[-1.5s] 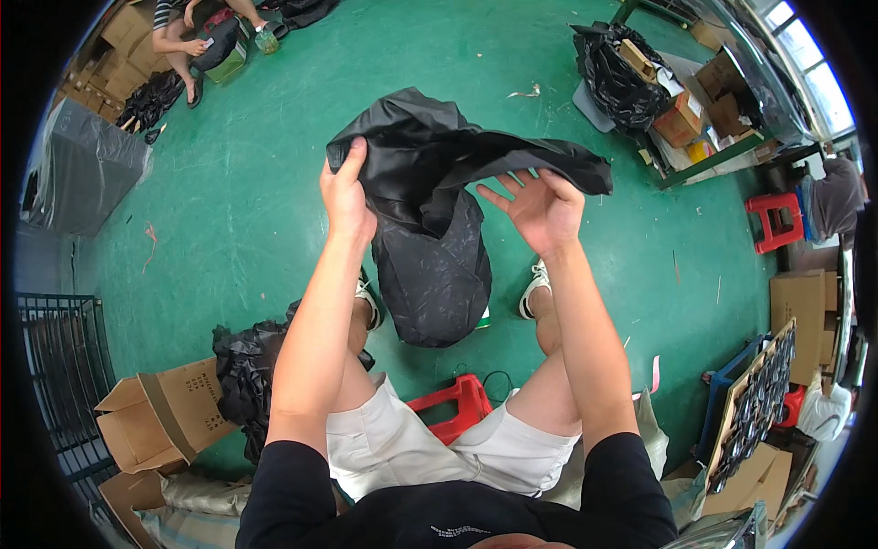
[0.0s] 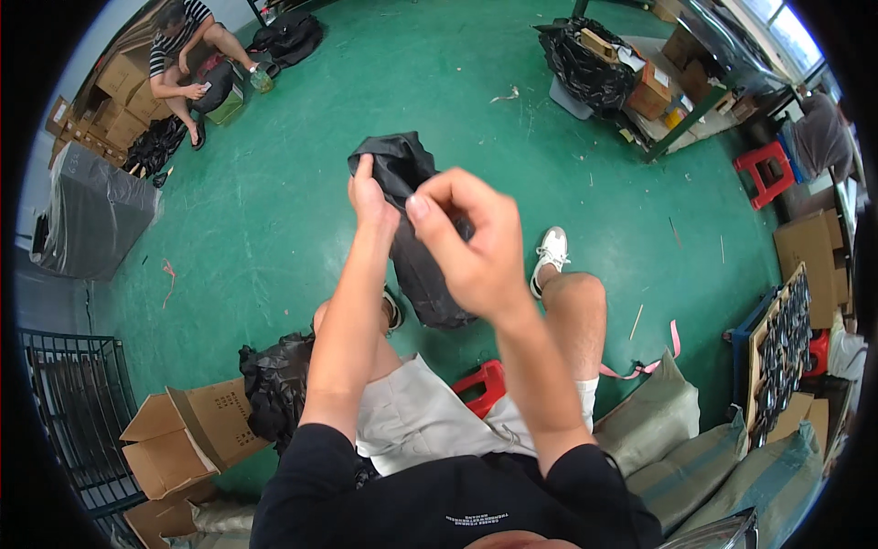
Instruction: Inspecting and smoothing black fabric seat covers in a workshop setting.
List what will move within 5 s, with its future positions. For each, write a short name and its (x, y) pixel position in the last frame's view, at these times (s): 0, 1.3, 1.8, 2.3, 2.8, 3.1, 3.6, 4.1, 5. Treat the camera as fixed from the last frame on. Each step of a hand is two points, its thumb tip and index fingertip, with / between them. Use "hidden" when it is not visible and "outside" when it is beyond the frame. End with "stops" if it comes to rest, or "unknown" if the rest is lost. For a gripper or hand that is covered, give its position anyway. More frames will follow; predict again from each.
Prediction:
black fabric seat cover: (405, 178) (444, 175) (451, 190) (489, 188) (483, 204) (489, 202) (478, 194) (478, 185) (434, 179)
left hand: (370, 154)/(383, 149) (407, 147)/(432, 139) (421, 141)/(413, 138) (439, 158)/(418, 155) (435, 160)/(461, 171) (447, 171)/(458, 174) (426, 189)/(409, 179) (441, 207)/(447, 186) (399, 151)/(396, 154)
right hand: (422, 205)/(425, 214) (485, 173)/(483, 175) (494, 160)/(486, 163) (527, 141)/(499, 141) (511, 169)/(491, 163) (516, 164)/(495, 160) (506, 162)/(490, 160) (504, 156)/(502, 160) (464, 191)/(470, 182)

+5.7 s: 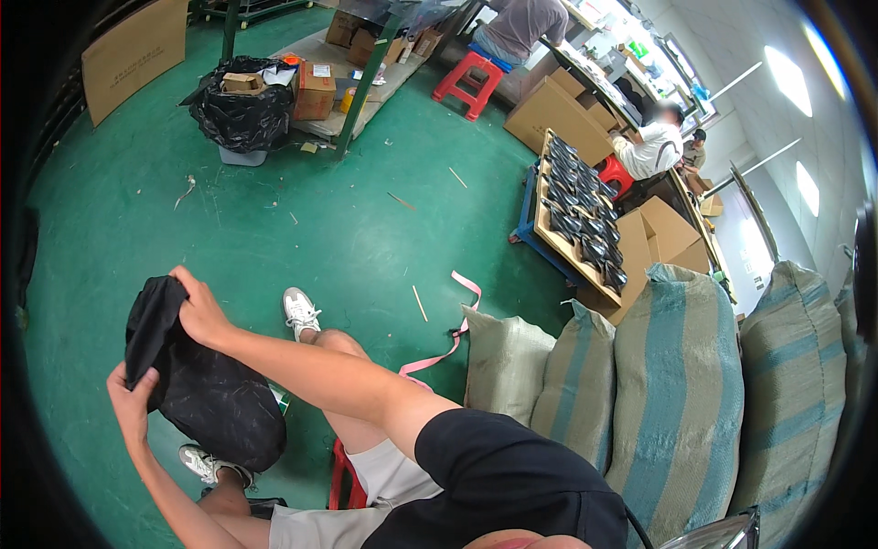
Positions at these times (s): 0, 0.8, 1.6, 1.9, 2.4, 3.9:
black fabric seat cover: (162, 336) (161, 359) (137, 328) (144, 324) (212, 335) (141, 381)
left hand: (143, 375)/(140, 370) (110, 376)/(107, 385) (97, 383)/(94, 377) (102, 376)/(105, 377) (113, 361)/(109, 378) (85, 395)/(84, 369)
right hand: (176, 296)/(173, 286) (162, 288)/(157, 292) (197, 260)/(185, 249) (195, 260)/(185, 258) (207, 246)/(199, 252) (182, 252)/(157, 310)

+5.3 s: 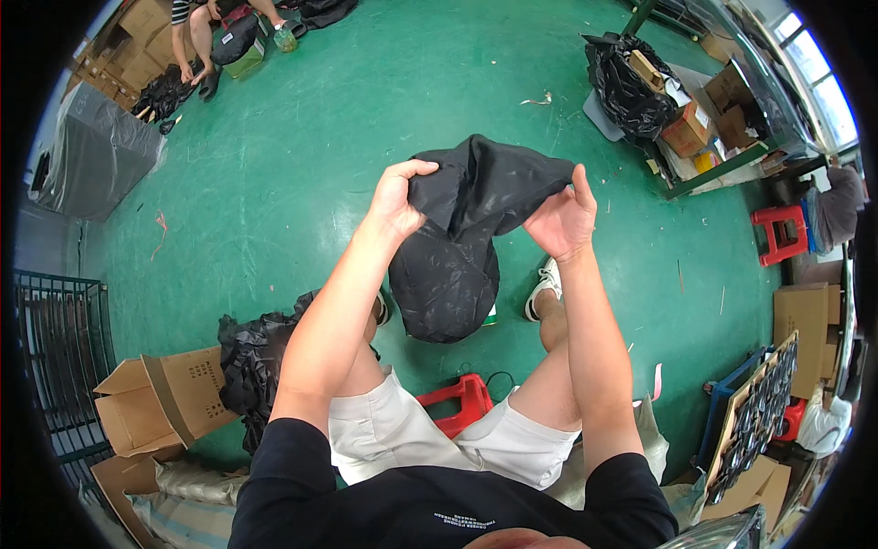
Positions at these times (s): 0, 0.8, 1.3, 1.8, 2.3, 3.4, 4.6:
black fabric seat cover: (483, 187) (478, 181) (451, 30) (443, 218) (439, 219) (446, 250) (444, 250)
left hand: (430, 164)/(445, 162) (428, 149)/(439, 151) (390, 11)/(395, 18) (406, 241)/(407, 245) (398, 242)/(400, 247) (414, 303)/(411, 309) (432, 303)/(405, 286)
right hand: (578, 165)/(534, 153) (541, 141)/(525, 139) (527, 2)/(501, 6) (478, 240)/(473, 246) (480, 237)/(478, 241) (496, 303)/(492, 308) (465, 302)/(493, 282)

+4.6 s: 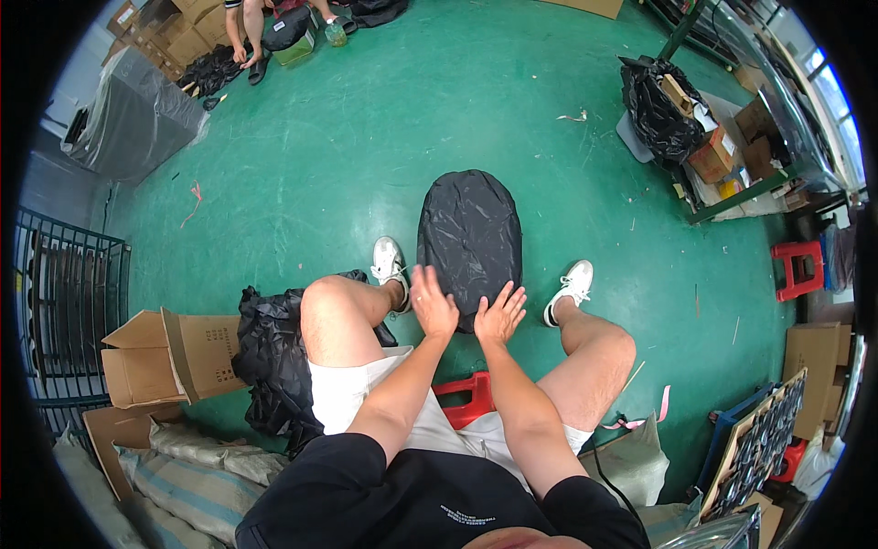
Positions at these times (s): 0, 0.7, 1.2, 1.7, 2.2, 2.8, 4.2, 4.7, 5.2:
black fabric seat cover: (469, 247) (468, 280) stops
black fabric seat cover: hidden hidden hidden (324, 344) (301, 316) (362, 110) (490, 180) (486, 217) (497, 197)
left hand: (452, 295)/(428, 275) (279, 259)/(270, 252) (347, 365)/(333, 365) (336, 342)/(328, 338) (269, 317)/(268, 312) (383, 99)/(389, 104) (480, 137)/(486, 141) (532, 210)/(523, 217) (500, 169)/(503, 173)
right hand: (485, 297)/(513, 280) (573, 227)/(581, 226) (553, 228)/(554, 222) (561, 233)/(563, 227) (558, 226)/(560, 219) (540, 207)/(537, 208) (540, 171)/(525, 158) (529, 219)/(519, 211) (524, 197)/(521, 187)

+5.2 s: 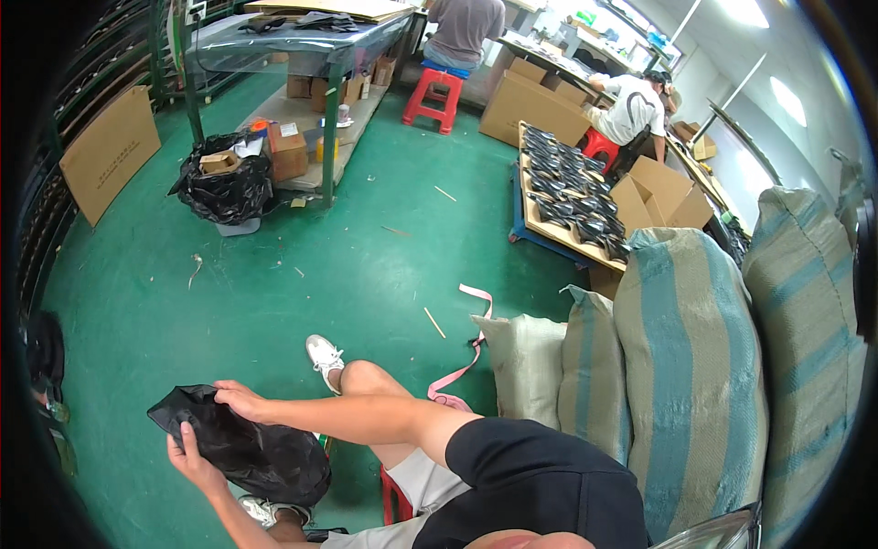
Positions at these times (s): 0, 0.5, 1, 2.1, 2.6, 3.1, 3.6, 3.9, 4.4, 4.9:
black fabric seat cover: (209, 428) (207, 434) (197, 425) (194, 416) (188, 419) (183, 447) (171, 442) (170, 432) (190, 440) (196, 410)
left hand: (183, 424)/(188, 420) (171, 438)/(174, 432) (168, 428)/(172, 426) (140, 458)/(142, 449) (138, 442)/(145, 438) (131, 438)/(137, 424) (125, 444)/(130, 435) (129, 438)/(132, 416) (138, 451)/(140, 430) (132, 438)/(139, 421)
right hand: (217, 402)/(213, 392) (222, 412)/(215, 400) (202, 397)/(208, 390) (202, 369)/(196, 366) (211, 350)/(200, 358) outside (490, 364)/(475, 371) (244, 429)/(235, 391) (205, 382)/(185, 386) (219, 363)/(203, 366)

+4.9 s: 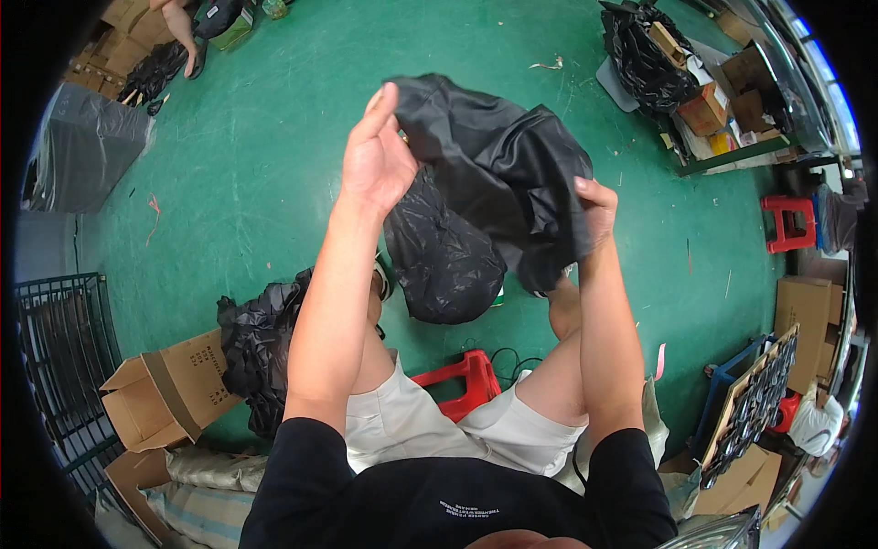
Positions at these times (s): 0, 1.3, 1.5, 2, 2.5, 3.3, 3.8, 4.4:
black fabric seat cover: (501, 167) (511, 171) (494, 155) (478, 78) (448, 219) (527, 114) (445, 192) (496, 150)
left hand: (391, 90)/(414, 88) (462, 136)/(476, 137) (440, 112)/(451, 116) (390, 43)/(395, 46) (410, 249)/(405, 249) (425, 145)/(425, 156) (423, 164)/(452, 172) (420, 129)/(422, 110)
right hand: (581, 179)/(549, 151) (572, 161)/(557, 149) (568, 132)/(556, 126) (573, 63)/(557, 61) (492, 236)/(493, 237) (505, 239)/(491, 201) (546, 152)/(573, 122) (599, 135)/(582, 130)

